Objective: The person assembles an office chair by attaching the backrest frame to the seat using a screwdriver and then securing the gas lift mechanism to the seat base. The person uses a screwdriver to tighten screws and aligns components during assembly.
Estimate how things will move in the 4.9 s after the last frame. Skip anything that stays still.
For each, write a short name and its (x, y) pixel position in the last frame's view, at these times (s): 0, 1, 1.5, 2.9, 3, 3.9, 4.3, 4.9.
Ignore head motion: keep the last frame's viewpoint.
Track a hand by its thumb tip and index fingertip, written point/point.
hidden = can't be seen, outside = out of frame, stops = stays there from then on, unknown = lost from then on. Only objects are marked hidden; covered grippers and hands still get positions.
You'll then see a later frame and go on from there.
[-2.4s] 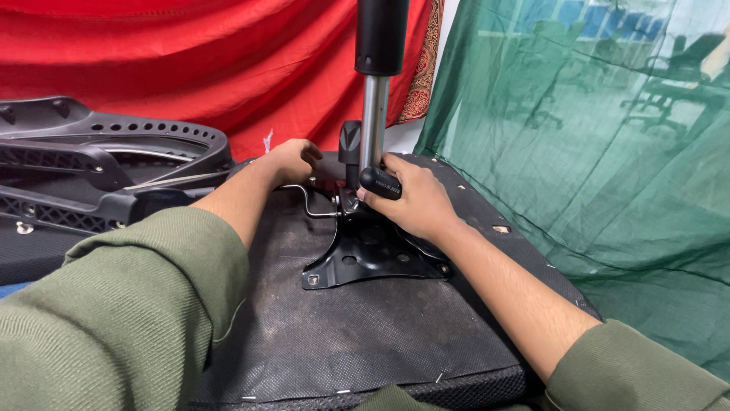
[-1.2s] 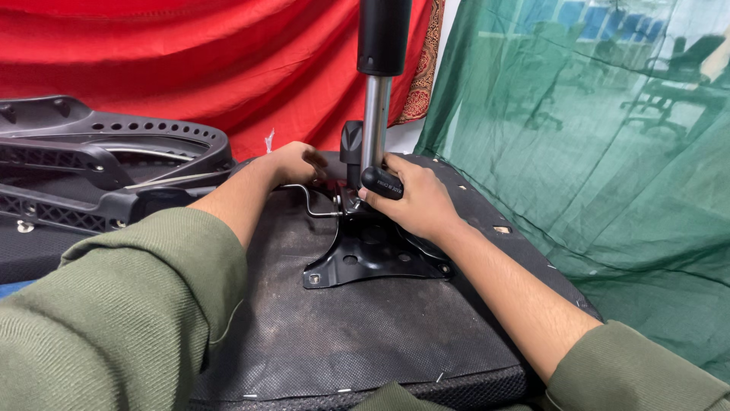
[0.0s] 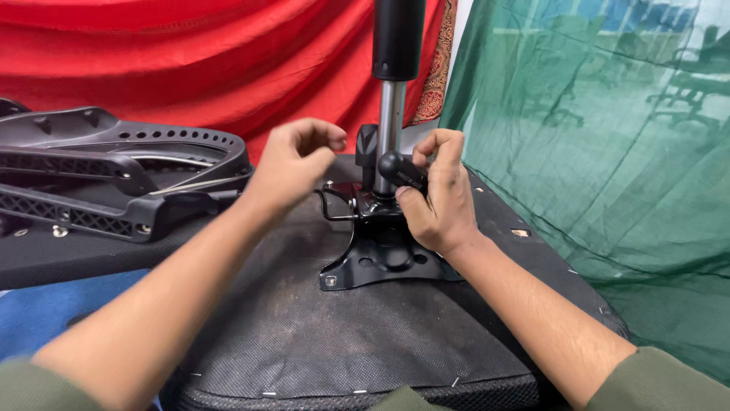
black-handled screwdriver: (404, 174) (305, 108) (312, 118) (314, 121) (314, 122) (322, 121) stops
left hand: (328, 152)/(342, 138) (294, 75)/(293, 70) (305, 93)/(302, 61) (310, 92)/(307, 60) (320, 97)/(305, 66) (315, 76)/(322, 60) stops
right hand: (402, 183)/(427, 145) (399, 179)/(414, 168) (395, 187)/(408, 178) (397, 183)/(404, 174) (399, 164)/(403, 156) (319, 88)/(321, 62) (322, 87)/(325, 69) (321, 89)/(322, 68)

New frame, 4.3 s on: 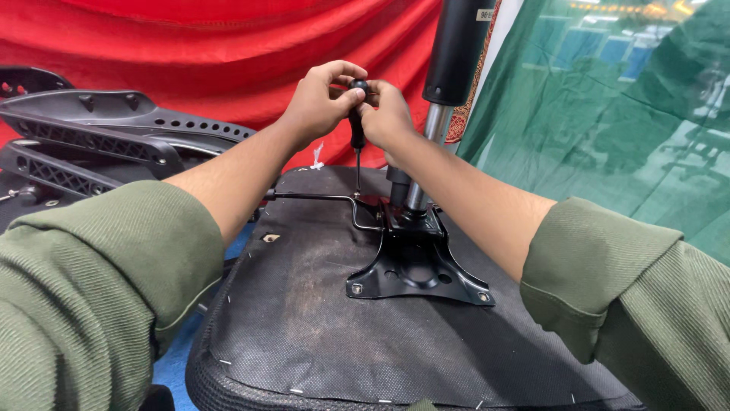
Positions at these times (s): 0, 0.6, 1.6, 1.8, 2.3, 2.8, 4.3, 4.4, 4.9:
right hand: (360, 101)/(364, 85) (359, 103)/(363, 84) (353, 116)/(364, 106) (350, 114)/(355, 104) (352, 122)/(356, 115) (349, 125)/(357, 118) (348, 123)/(359, 113) stops

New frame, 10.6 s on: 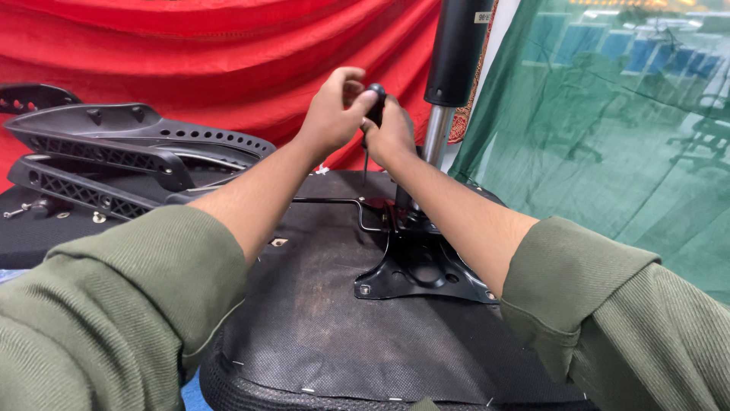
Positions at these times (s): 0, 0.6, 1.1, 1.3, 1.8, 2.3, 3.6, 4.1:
left hand: (369, 97)/(361, 79) (348, 204)/(361, 197) (345, 206)/(360, 200) (346, 207)/(362, 199) (348, 205)/(358, 200) (347, 205)/(352, 207) stops
right hand: (363, 121)/(377, 107) (364, 119)/(381, 101) (362, 118)/(379, 105) (361, 119)/(377, 107) (362, 118)/(379, 105) (362, 119)/(380, 101) (370, 123)/(373, 81) (366, 122)/(365, 95)

